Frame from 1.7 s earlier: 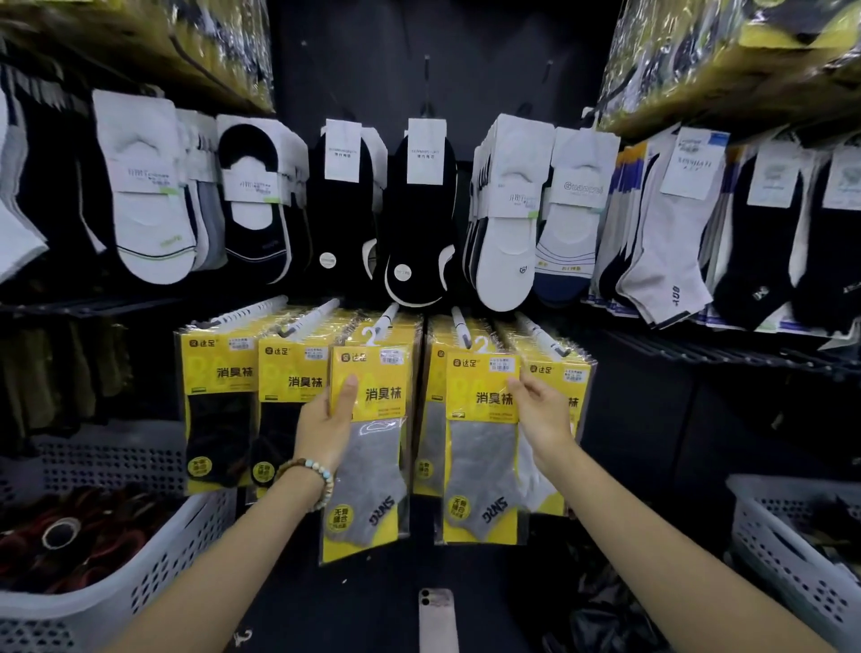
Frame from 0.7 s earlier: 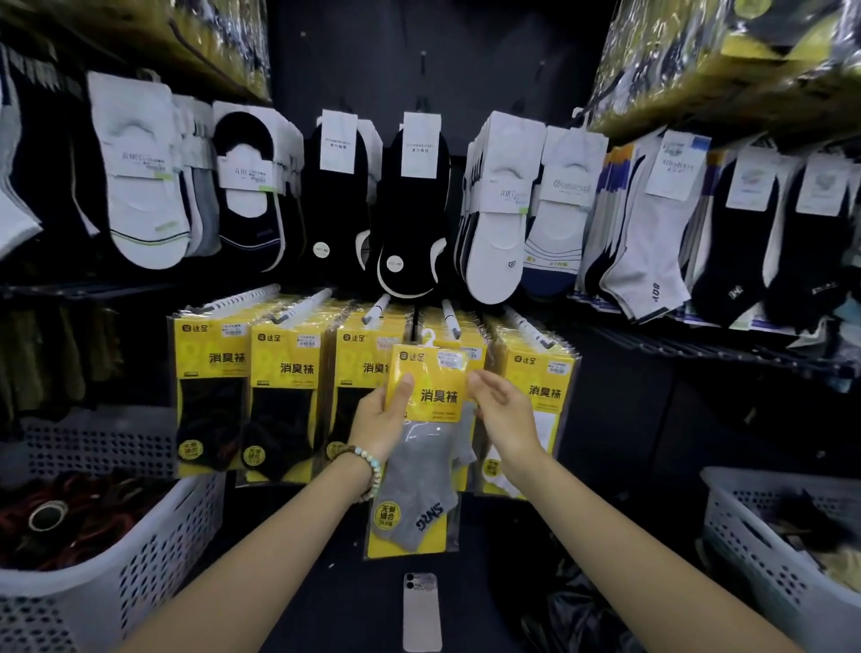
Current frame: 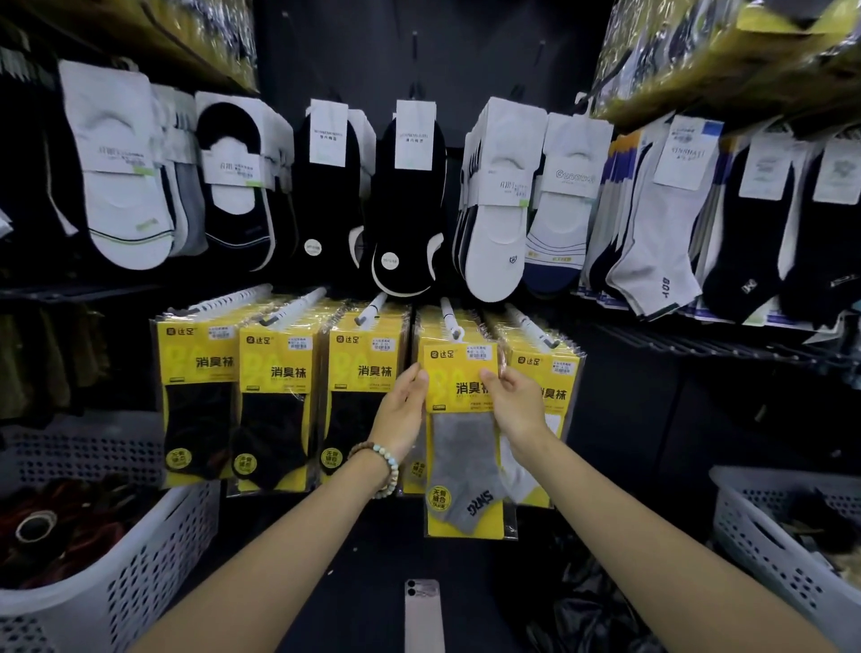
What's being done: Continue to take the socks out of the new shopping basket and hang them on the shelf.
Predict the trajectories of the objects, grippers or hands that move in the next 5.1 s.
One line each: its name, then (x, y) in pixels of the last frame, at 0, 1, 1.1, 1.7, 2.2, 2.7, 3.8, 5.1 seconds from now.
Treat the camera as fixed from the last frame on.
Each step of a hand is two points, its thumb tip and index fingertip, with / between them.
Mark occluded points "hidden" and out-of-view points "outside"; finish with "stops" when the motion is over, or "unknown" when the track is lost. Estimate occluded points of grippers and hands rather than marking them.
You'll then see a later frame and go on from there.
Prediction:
gray socks in yellow pack: (463, 439) (460, 402) stops
black red-logo socks in yellow pack: hidden hidden hidden outside outside outside outside (384, 593)
black red-logo socks in yellow pack: hidden hidden hidden outside outside outside outside (428, 510)
left hand: (428, 368)/(424, 358) (394, 431)/(393, 413) (383, 476)/(380, 455) outside outside outside outside (388, 538)/(357, 497)
right hand: (484, 367)/(480, 384) (472, 423)/(492, 405) (469, 466)/(485, 443) outside outside outside outside (450, 512)/(435, 478)

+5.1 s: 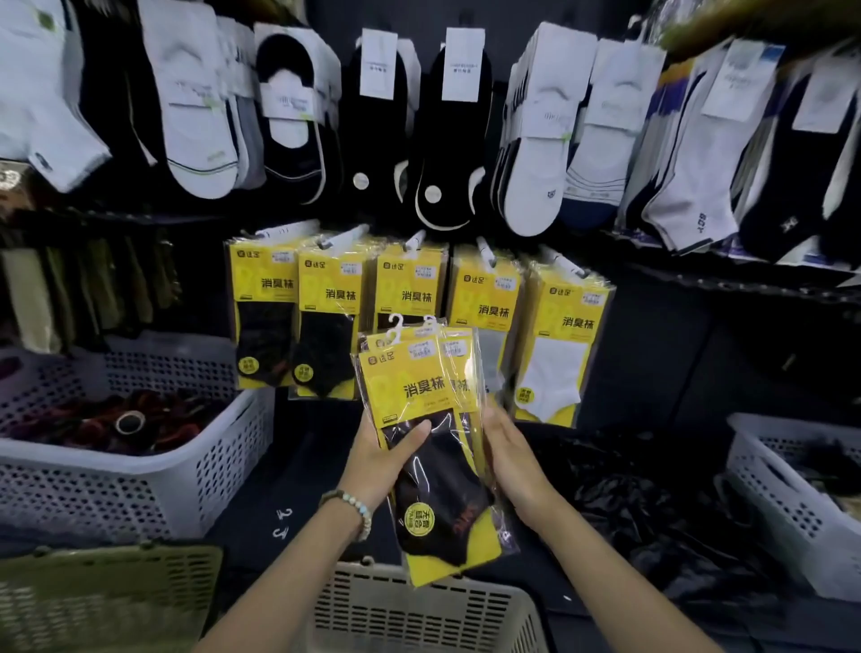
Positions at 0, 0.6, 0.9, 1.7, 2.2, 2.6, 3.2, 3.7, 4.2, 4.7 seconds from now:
white socks in yellow pack: hidden (571, 368) (614, 355) (564, 330) (608, 295) (608, 295) (608, 295) hidden hidden hidden
black red-logo socks in yellow pack: (428, 458) (471, 375) (466, 335) (471, 313) (534, 344) (572, 356) (616, 346) (576, 330) (626, 282) (626, 282)
black yellow-logo socks in yellow pack: hidden hidden hidden hidden hidden hidden (473, 351) (473, 354) (506, 395) (577, 390)
black red-logo socks in yellow pack: (464, 404) hidden hidden hidden hidden hidden (469, 244) (468, 247) (494, 295) (459, 336)
left hand: (430, 422)/(404, 392) (466, 356)/(444, 332) (453, 325)/(430, 303) (450, 307)/(427, 288) (498, 333)/(489, 314) (523, 324)/(486, 315) (461, 290)/(461, 290) (461, 292)/(461, 289) (506, 322)/(498, 316) (445, 285)/(449, 291)
right hand: (483, 405)/(469, 382) (555, 351)/(542, 361) (608, 340)/(601, 339) (574, 330)/(593, 341) (547, 318)/(551, 311) (556, 322)/(552, 344) (606, 326)/(600, 323) (583, 337)/(592, 344) (544, 323)/(543, 322) (617, 335)/(610, 326)

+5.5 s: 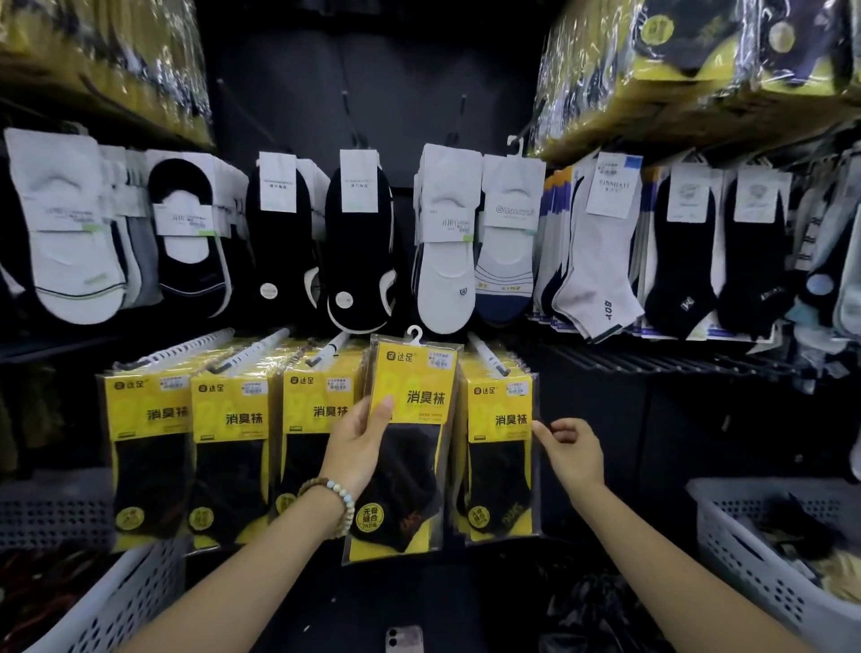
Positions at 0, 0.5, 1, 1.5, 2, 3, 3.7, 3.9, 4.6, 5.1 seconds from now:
black red-logo socks in yellow pack: (402, 448) (505, 499) (509, 475) (492, 463) (498, 463) (511, 464) stops
left hand: (392, 395)/(399, 389) (493, 436)/(490, 429) (480, 429)/(454, 406) (485, 408)/(460, 382) (487, 432)/(461, 405) (387, 428)/(372, 407) (396, 482)/(381, 463) (390, 468)/(365, 436) (301, 435)/(282, 415) (310, 446)/(293, 419)
right hand: (533, 420)/(549, 426) (537, 410)/(532, 406) (521, 393)/(522, 389) (505, 393)/(503, 379) (506, 417)/(512, 400) (433, 416)/(448, 400) (422, 488)/(440, 474) (420, 470)/(445, 448) (332, 433)/(366, 413) (338, 459)/(361, 444)

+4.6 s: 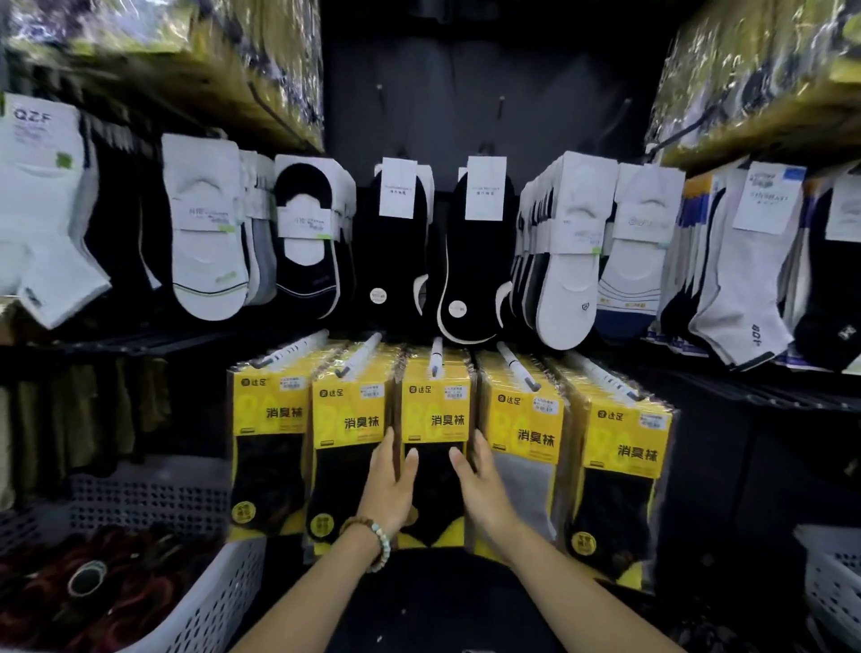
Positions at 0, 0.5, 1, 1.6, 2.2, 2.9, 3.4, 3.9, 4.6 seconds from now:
left hand: (416, 445)/(390, 422) (416, 457)/(396, 426) (368, 443)/(357, 410) (331, 423)/(314, 399) (330, 469)/(316, 442) (220, 422)/(195, 396) (253, 413)/(229, 383) (242, 420)/(242, 398) (219, 486)/(204, 468)
right hand: (447, 445)/(473, 426) (445, 472)/(462, 457) (446, 450)/(475, 416) (370, 433)/(387, 412) (362, 492)/(384, 473) (316, 444)/(341, 398) (280, 440)/(319, 420) (281, 446)/(306, 421) (263, 514)/(295, 493)

